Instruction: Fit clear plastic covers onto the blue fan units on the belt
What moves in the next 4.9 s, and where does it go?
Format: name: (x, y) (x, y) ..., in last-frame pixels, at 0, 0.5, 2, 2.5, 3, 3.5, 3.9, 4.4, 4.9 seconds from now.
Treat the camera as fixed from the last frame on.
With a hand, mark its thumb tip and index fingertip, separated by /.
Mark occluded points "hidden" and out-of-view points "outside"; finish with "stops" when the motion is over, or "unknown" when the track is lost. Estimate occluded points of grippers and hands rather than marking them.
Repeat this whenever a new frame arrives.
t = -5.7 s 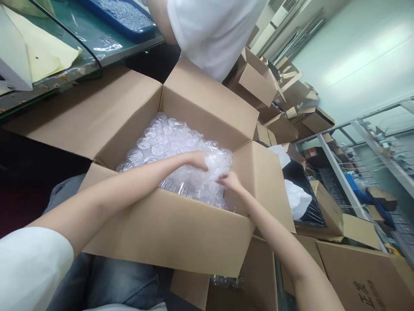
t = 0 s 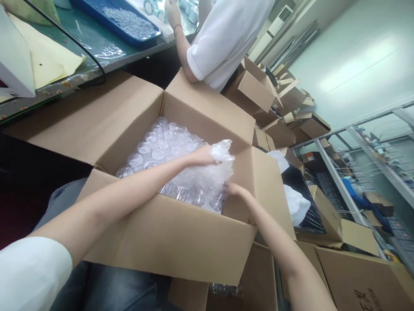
crumpled translucent plastic sheet: (212, 169) hidden (254, 178) hidden hidden hidden hidden hidden hidden
right hand: (218, 178)/(218, 177) (218, 194)/(219, 192) (258, 165)/(263, 151) unknown

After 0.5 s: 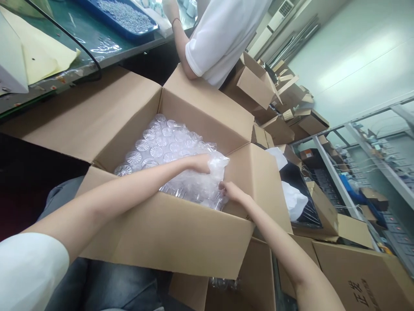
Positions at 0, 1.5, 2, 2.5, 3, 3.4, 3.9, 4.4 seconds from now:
right hand: (217, 192)/(218, 190) (256, 162)/(261, 148) unknown

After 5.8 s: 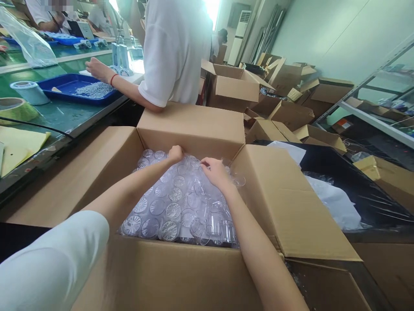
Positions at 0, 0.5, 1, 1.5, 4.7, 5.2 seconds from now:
thin translucent plastic liner sheet: (194, 180) (192, 179) (207, 182) (189, 200) (160, 193) (128, 210)
left hand: (189, 153)/(186, 151) (200, 154)/(199, 155) (194, 201)/(192, 196) (178, 248)/(168, 241) (184, 217)/(184, 214) (164, 195)/(165, 195)
right hand: (203, 165)/(198, 166) (195, 166)/(194, 155) (230, 152)/(224, 152) (193, 173)/(196, 173) (174, 190)/(177, 187) (178, 222)/(179, 212)

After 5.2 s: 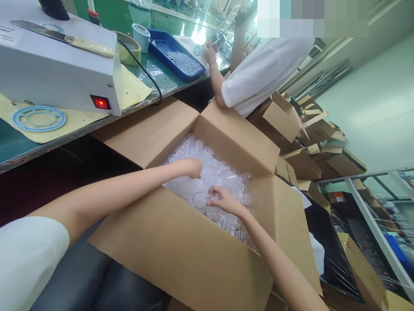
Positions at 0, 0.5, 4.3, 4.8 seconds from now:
thin translucent plastic liner sheet: (203, 180) hidden (208, 176) (205, 170)
right hand: (206, 203)/(208, 197) (226, 196)/(235, 200) (215, 165)/(217, 163) (214, 159)/(216, 158)

